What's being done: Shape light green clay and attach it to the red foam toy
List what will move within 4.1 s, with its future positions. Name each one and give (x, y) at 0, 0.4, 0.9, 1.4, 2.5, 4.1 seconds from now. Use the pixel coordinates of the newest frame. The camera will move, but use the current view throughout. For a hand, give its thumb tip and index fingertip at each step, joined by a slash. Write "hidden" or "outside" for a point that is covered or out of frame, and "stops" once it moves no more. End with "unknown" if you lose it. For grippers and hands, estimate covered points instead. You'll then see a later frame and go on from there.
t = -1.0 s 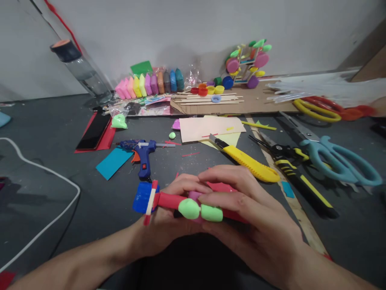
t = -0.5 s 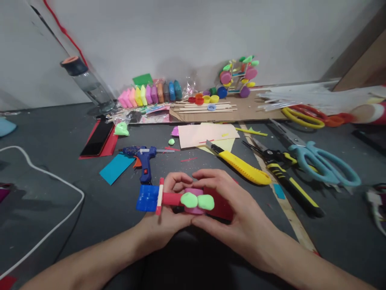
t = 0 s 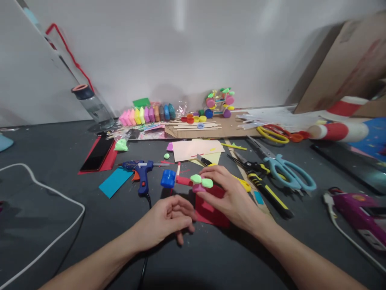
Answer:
red foam toy with blue, pink and green clay parts: (186, 181) (185, 189) (184, 189) (186, 188) (191, 187) (186, 184)
left hand: (198, 222)/(195, 211) (173, 192)/(171, 188) (173, 195)/(175, 186) (119, 151)/(115, 143) (193, 188)/(187, 182) (191, 183)/(189, 182)
right hand: (197, 190)/(198, 182) (196, 191)/(195, 185) (196, 190)/(196, 179) (220, 168)/(217, 171) (197, 187)/(197, 179) unknown

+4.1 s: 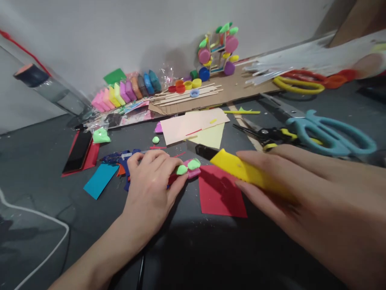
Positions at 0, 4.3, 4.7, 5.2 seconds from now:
yellow utility knife: hidden (243, 142) (234, 145) (245, 145)
left hand: (186, 170)/(184, 169) (185, 165)/(171, 149) (143, 140)/(152, 137) (133, 137)/(147, 133)

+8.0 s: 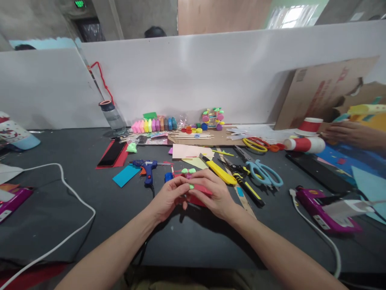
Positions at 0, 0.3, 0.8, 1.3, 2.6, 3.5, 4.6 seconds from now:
left hand: (191, 183)/(195, 180) (192, 184)/(196, 180) (192, 183)/(196, 180) (194, 184)/(197, 186) (197, 188)/(197, 186) (193, 180)/(194, 178) (195, 189)/(194, 196)
right hand: (190, 191)/(187, 180) (192, 190)/(189, 180) (192, 190)/(190, 184) (192, 191)/(191, 187) (204, 174)/(201, 175) (199, 189)/(190, 185) (206, 174)/(203, 176)

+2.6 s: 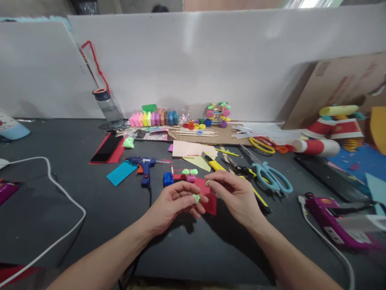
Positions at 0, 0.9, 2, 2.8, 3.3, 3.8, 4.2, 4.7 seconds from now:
small lump of light green clay: (197, 198) (191, 189) (186, 194) (194, 219) stops
clear bag of light green clay: (128, 143) (128, 143) (128, 143) (128, 143) (131, 142) (143, 145) (159, 148) (202, 182)
left hand: (199, 195)/(199, 192) (195, 185)/(195, 181) (197, 194)/(195, 202) (141, 139)/(136, 131) (132, 137)/(127, 131) unknown
right hand: (207, 178)/(203, 178) (202, 196)/(191, 191) (209, 178)/(206, 179) (215, 175)/(211, 177) (219, 173)/(214, 177) (220, 174)/(215, 178) (219, 175)/(210, 178) (212, 188)/(205, 188)

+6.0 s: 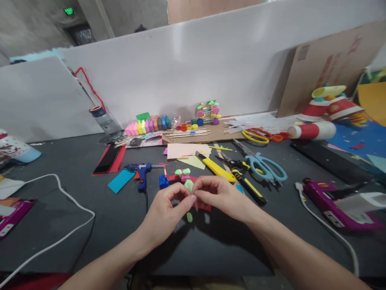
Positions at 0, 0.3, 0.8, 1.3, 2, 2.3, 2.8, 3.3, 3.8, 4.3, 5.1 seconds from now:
clear bag of light green clay: (189, 187) (188, 190) (188, 192) (192, 193) (195, 204) (195, 205) (196, 206) (197, 204) (194, 195) (200, 199) (196, 195)
tiny bit of light green clay: hidden hidden hidden hidden hidden hidden hidden hidden (208, 191) (199, 191) hidden
left hand: (195, 193)/(193, 202) (194, 190)/(189, 200) (196, 192)/(189, 202) (196, 196)/(191, 205) (197, 193)/(191, 198) (196, 189)/(190, 196) (200, 194)/(191, 196) (202, 196)/(196, 203) (191, 201)/(187, 206) (201, 203)/(201, 208) (197, 191)/(190, 202)
right hand: (189, 190)/(192, 198) (185, 195)/(190, 201) (185, 196)/(191, 200) (185, 196)/(194, 201) (188, 194)/(195, 204) (187, 194)/(196, 203) (191, 199)/(197, 202) (194, 199)/(200, 200) (200, 193)/(205, 195) (195, 193)/(190, 192) (200, 197)/(203, 203)

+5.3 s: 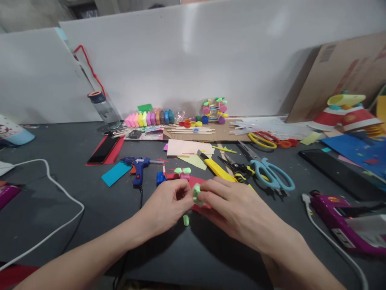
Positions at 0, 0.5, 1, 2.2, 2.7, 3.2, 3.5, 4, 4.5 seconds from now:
small lump of light green clay: (186, 220) (186, 220) (186, 220) (186, 220) (186, 220) (186, 220) (186, 220) (185, 218) (189, 196)
clear bag of light green clay: (197, 194) (201, 195) (200, 199) (208, 207) (186, 175) (119, 137) (124, 141) stops
left hand: (197, 193)/(187, 203) (198, 194)/(191, 202) (200, 184)/(200, 190) (214, 190)/(210, 199) (175, 162)/(172, 172) (123, 126)/(120, 123) (119, 124)/(115, 120) (159, 161)/(167, 161) (186, 190)/(191, 191)
right hand: (199, 204)/(200, 206) (198, 203)/(197, 203) (206, 187)/(207, 188) (212, 185)/(221, 202) (221, 169)/(214, 177) (217, 168)/(215, 176) (206, 176)/(206, 183) (187, 224)/(188, 223) (189, 196)/(187, 199)

